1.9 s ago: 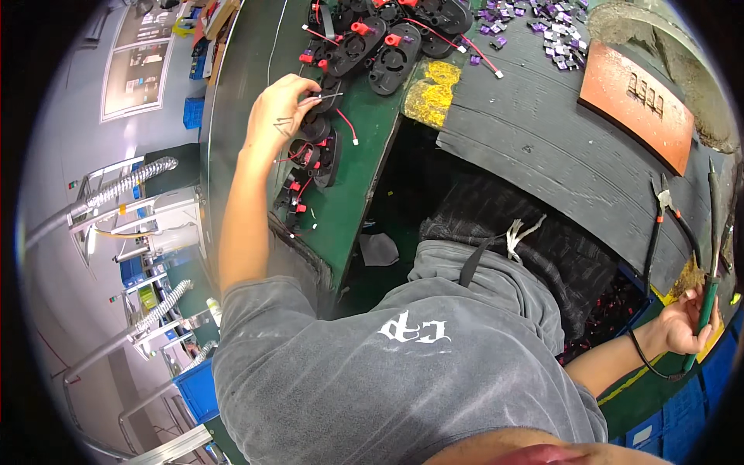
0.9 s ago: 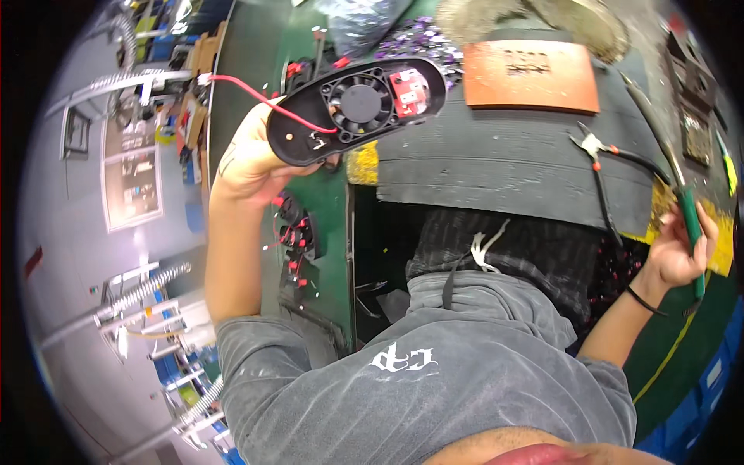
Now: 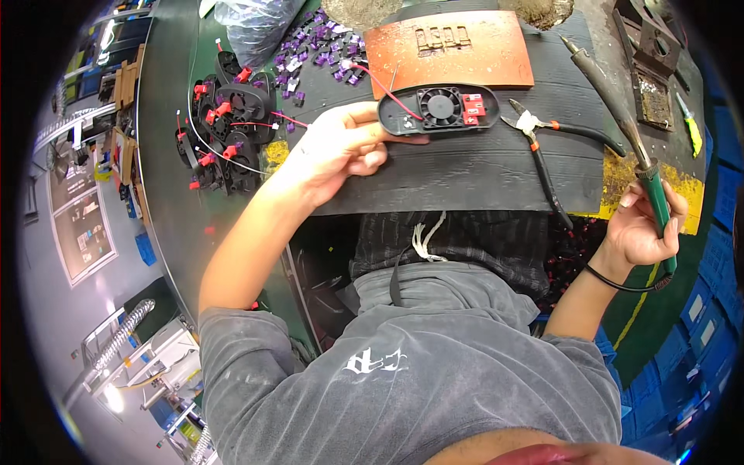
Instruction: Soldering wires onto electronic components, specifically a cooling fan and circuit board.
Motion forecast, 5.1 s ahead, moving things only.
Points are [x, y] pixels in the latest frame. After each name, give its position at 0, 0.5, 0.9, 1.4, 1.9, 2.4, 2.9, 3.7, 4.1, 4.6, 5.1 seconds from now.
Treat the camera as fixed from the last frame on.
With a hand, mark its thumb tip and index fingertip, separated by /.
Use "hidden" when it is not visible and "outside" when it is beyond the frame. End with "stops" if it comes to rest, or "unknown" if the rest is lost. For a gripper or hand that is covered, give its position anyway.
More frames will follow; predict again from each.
green-handled soldering iron: [643, 163] [638, 159] [644, 156] [644, 155] [646, 154] [651, 160] [620, 203] [598, 202] [590, 207] stops
black oval fan housing with red wire: [438, 110] [424, 117] [427, 114] [415, 101] stops
silver solder wire: [215, 152] [222, 175] [228, 174] [227, 171] [226, 174] [223, 175] [215, 169] [275, 148] stops
left hand: [393, 122]/[408, 123] [383, 129]/[387, 148] [384, 124]/[391, 141] [379, 119]/[387, 135] [382, 118]/[389, 136] [328, 157]/[338, 149] [345, 98]/[352, 75] [410, 115]/[411, 100] [425, 108]/[422, 95] stops
right hand: [677, 229]/[667, 186] [676, 224]/[665, 185] [679, 223]/[667, 180] [680, 222]/[669, 180] [682, 219]/[668, 177] [686, 227]/[674, 183] [665, 301]/[660, 236] [642, 290]/[639, 229] [631, 300]/[629, 236] stops

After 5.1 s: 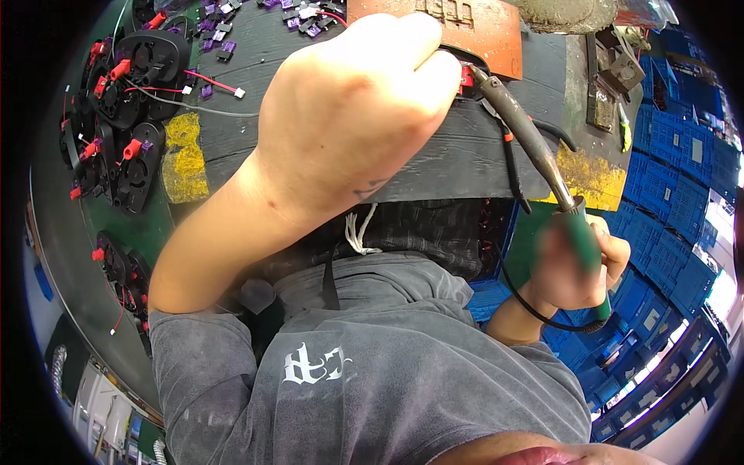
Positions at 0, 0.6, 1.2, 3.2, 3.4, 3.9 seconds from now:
left hand: [440, 78]/[455, 66] [437, 75]/[449, 66] [439, 68]/[433, 75] [442, 89]/[468, 78] [425, 88]/[444, 75] [436, 88]/[458, 73]
right hand: [603, 273]/[601, 224] [603, 275]/[603, 227] [605, 272]/[603, 223] [605, 293]/[607, 243] [604, 287]/[601, 237] [601, 286]/[601, 237]

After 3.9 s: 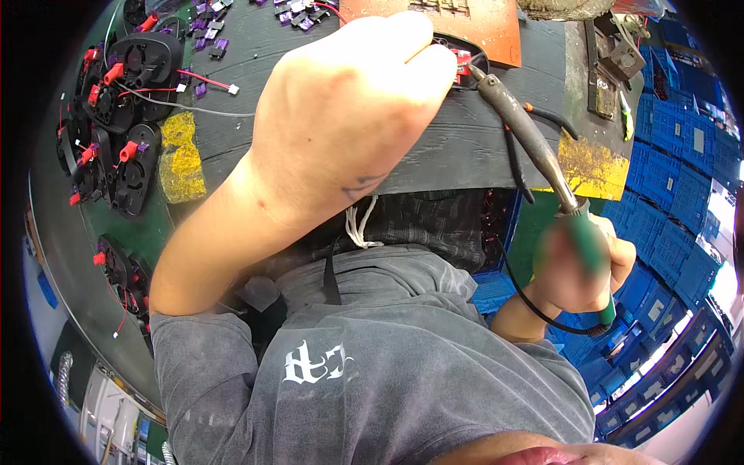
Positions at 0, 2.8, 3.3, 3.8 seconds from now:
silver solder wire: [200, 110] hidden hidden [187, 122]

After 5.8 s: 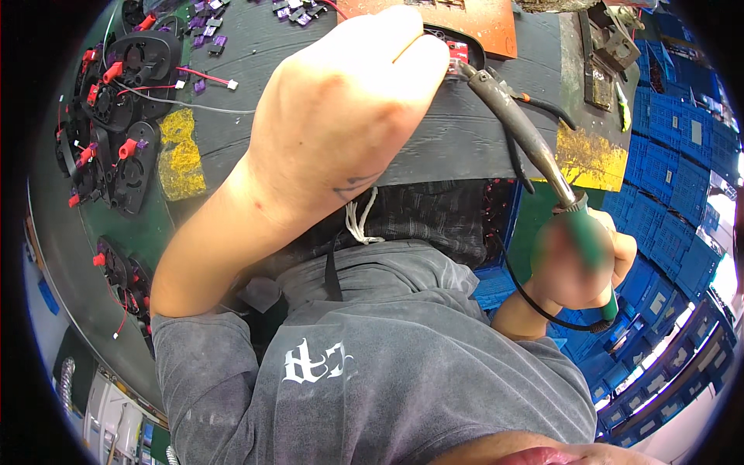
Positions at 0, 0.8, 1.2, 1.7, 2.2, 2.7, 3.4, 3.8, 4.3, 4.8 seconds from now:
green-handled soldering iron: [564, 192] [561, 193] [561, 192] [562, 194] [557, 194] [563, 194] [573, 196] [595, 154] [586, 128] [577, 124]
black oval fan housing with red wire: [457, 52] [457, 52] [457, 52] [457, 52] [457, 52] [457, 52] [457, 52] [457, 52] [423, 54] [408, 65]
silver solder wire: [198, 106] [206, 104] [206, 104] [194, 102] [193, 103] [196, 102] [190, 102] [163, 105] [157, 102] [202, 104]
left hand: [435, 71]/[455, 56] [435, 74]/[455, 59] [422, 71]/[433, 62] [404, 57]/[416, 50] [416, 65]/[424, 57] [429, 64]/[438, 52] [431, 64]/[440, 43] [412, 82]/[424, 28] [381, 94]/[397, 16] [380, 94]/[386, 33]
right hand: [607, 270]/[603, 218] [604, 272]/[600, 221] [604, 271]/[601, 221] [604, 273]/[600, 223] [601, 277]/[598, 226] [605, 276]/[602, 224] [611, 277]/[608, 226] [634, 216]/[622, 178] [623, 184]/[612, 148] [616, 180]/[605, 145]

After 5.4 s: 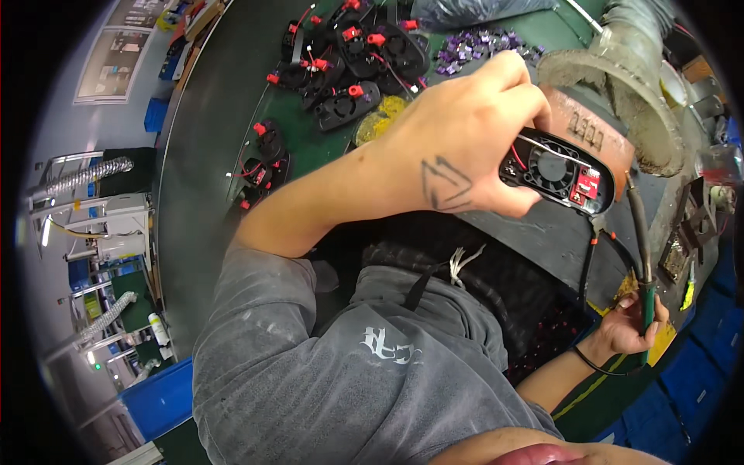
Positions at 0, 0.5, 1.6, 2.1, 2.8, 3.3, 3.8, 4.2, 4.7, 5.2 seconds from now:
green-handled soldering iron: [645, 270] [646, 312] [651, 269] [652, 270] [643, 270] [641, 272] [641, 276] [641, 277] [644, 281] [645, 282]
black oval fan housing with red wire: [553, 170] [664, 280] [243, 133] [249, 143] hidden hidden hidden hidden hidden hidden
black oval fan housing with red wire: hidden hidden hidden hidden [283, 74] [282, 59] [429, 47] [550, 154] [578, 182] [577, 186]
silver solder wire: [401, 86] [410, 90] [462, 139] stops
left hand: [522, 181]/[539, 124] [627, 298]/[656, 206] [241, 142]/[228, 136] [251, 146]/[247, 136] [304, 54]/[282, 63] [289, 57]/[275, 44] [399, 82]/[398, 4] [514, 165]/[552, 119] [556, 199]/[588, 163] [555, 195]/[569, 155]

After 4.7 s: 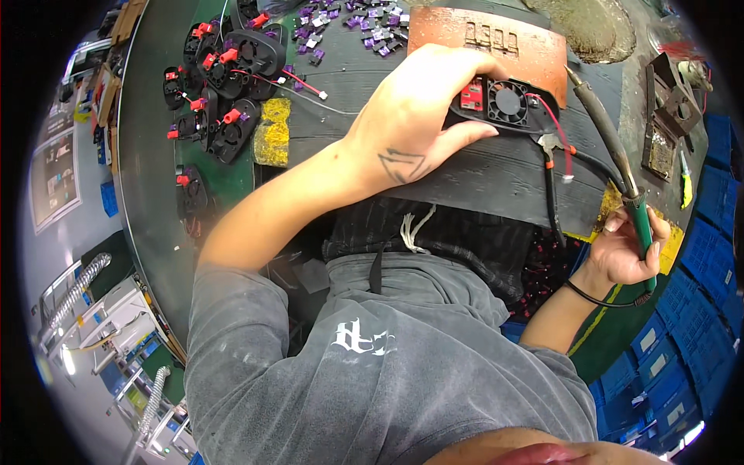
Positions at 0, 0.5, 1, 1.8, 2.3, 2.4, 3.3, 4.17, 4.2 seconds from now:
black oval fan housing with red wire: [502, 102] [503, 107] [505, 115] [497, 109] [494, 121] [493, 133] [493, 133] hidden hidden
silver solder wire: [320, 105] [320, 105] [320, 105] [320, 105] [320, 105] [320, 105] [288, 113] [283, 93] [283, 93]
left hand: [481, 133]/[503, 75] [479, 129]/[476, 74] [479, 138]/[474, 86] [467, 130]/[453, 78] [444, 128]/[414, 79] [430, 127]/[396, 83] [404, 145]/[487, 82] [479, 145]/[534, 144] [478, 146]/[529, 143]

